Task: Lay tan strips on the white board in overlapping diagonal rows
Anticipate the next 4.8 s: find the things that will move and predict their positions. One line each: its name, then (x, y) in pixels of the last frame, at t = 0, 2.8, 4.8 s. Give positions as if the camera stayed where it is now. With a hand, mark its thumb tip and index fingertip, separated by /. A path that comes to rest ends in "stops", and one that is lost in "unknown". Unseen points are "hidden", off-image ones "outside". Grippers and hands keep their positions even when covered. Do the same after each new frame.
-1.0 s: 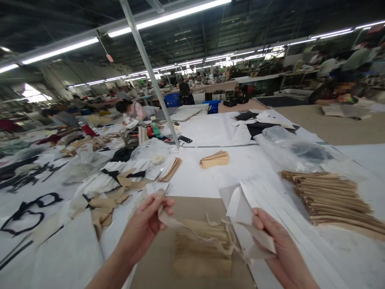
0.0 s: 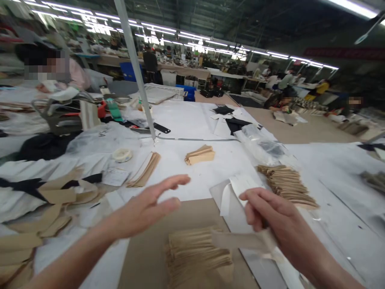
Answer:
beige fabric tie strip: (247, 240) (197, 220) hidden
left hand: (176, 204)/(182, 180) (159, 235)/(166, 227) (271, 184)/(268, 180)
right hand: (252, 197)/(246, 202) (261, 268)/(258, 274) unknown

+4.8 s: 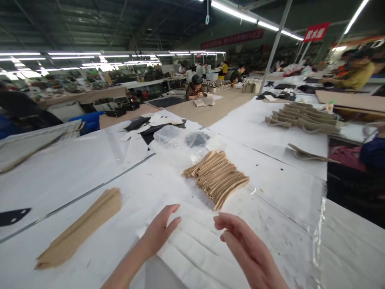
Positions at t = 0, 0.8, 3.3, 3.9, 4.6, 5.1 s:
large stack of tan strips: (217, 178) (218, 180) outside outside outside outside
left hand: (179, 218)/(181, 208) (218, 160)/(212, 162) unknown

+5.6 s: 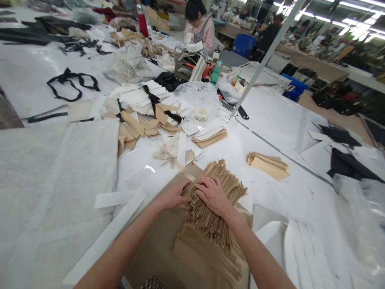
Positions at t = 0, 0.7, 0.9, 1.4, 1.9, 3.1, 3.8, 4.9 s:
left hand: (191, 201)/(194, 185) (189, 198)/(192, 184) (190, 198)/(192, 184) (191, 196)/(193, 184) (191, 196)/(193, 185) (193, 203)/(197, 198) (194, 199)/(197, 194) (189, 207)/(199, 193)
right hand: (198, 192)/(194, 188) (201, 195)/(198, 193) (200, 195)/(198, 194) (200, 196)/(197, 195) (198, 196)/(195, 192) (200, 203)/(196, 194) stops

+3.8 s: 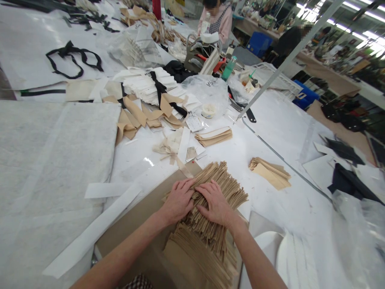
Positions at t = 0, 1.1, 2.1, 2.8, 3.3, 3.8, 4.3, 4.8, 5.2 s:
left hand: (192, 200)/(196, 196) (186, 208)/(198, 194) (192, 202)/(200, 192) (188, 199)/(199, 192) (193, 198)/(197, 193) (194, 196)/(197, 194) (195, 195)/(196, 195) (193, 198)/(194, 200) (188, 200)/(191, 196)
right hand: (199, 207)/(195, 190) (199, 207)/(196, 191) (199, 206)/(195, 189) (200, 206)/(198, 199) (199, 206)/(197, 200) (205, 180)/(198, 172) (201, 181)/(198, 179) stops

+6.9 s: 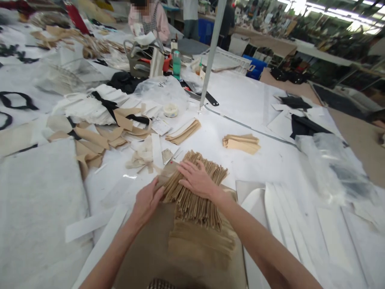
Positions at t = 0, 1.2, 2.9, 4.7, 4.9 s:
large stack of tan strips: (194, 189) (214, 199) (214, 199) (205, 214) (200, 210)
smaller stack of tan strips: (200, 242) (202, 241) (205, 267) hidden (187, 253)
right hand: (182, 184)/(178, 170) (216, 235)/(220, 216) (220, 279)/(215, 256) (212, 212)/(203, 208) (202, 203)/(193, 200)

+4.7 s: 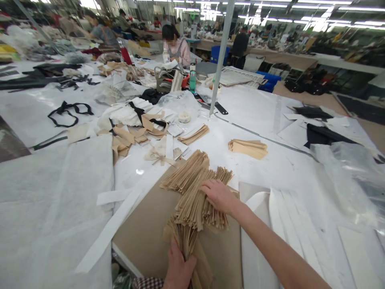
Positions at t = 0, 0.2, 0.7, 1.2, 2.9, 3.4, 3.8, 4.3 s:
large stack of tan strips: (200, 191) (197, 191) (194, 190) (191, 190) (192, 190) (194, 186) (193, 186) (198, 186)
smaller stack of tan strips: hidden (185, 242) (185, 243) hidden hidden hidden hidden (159, 252)
right hand: (208, 198)/(201, 194) (202, 191)/(194, 188) (203, 192)/(195, 188) (202, 193)/(192, 191) (198, 191)/(194, 192) (197, 183)/(194, 184) (196, 182)/(192, 182) (199, 184)/(192, 182)

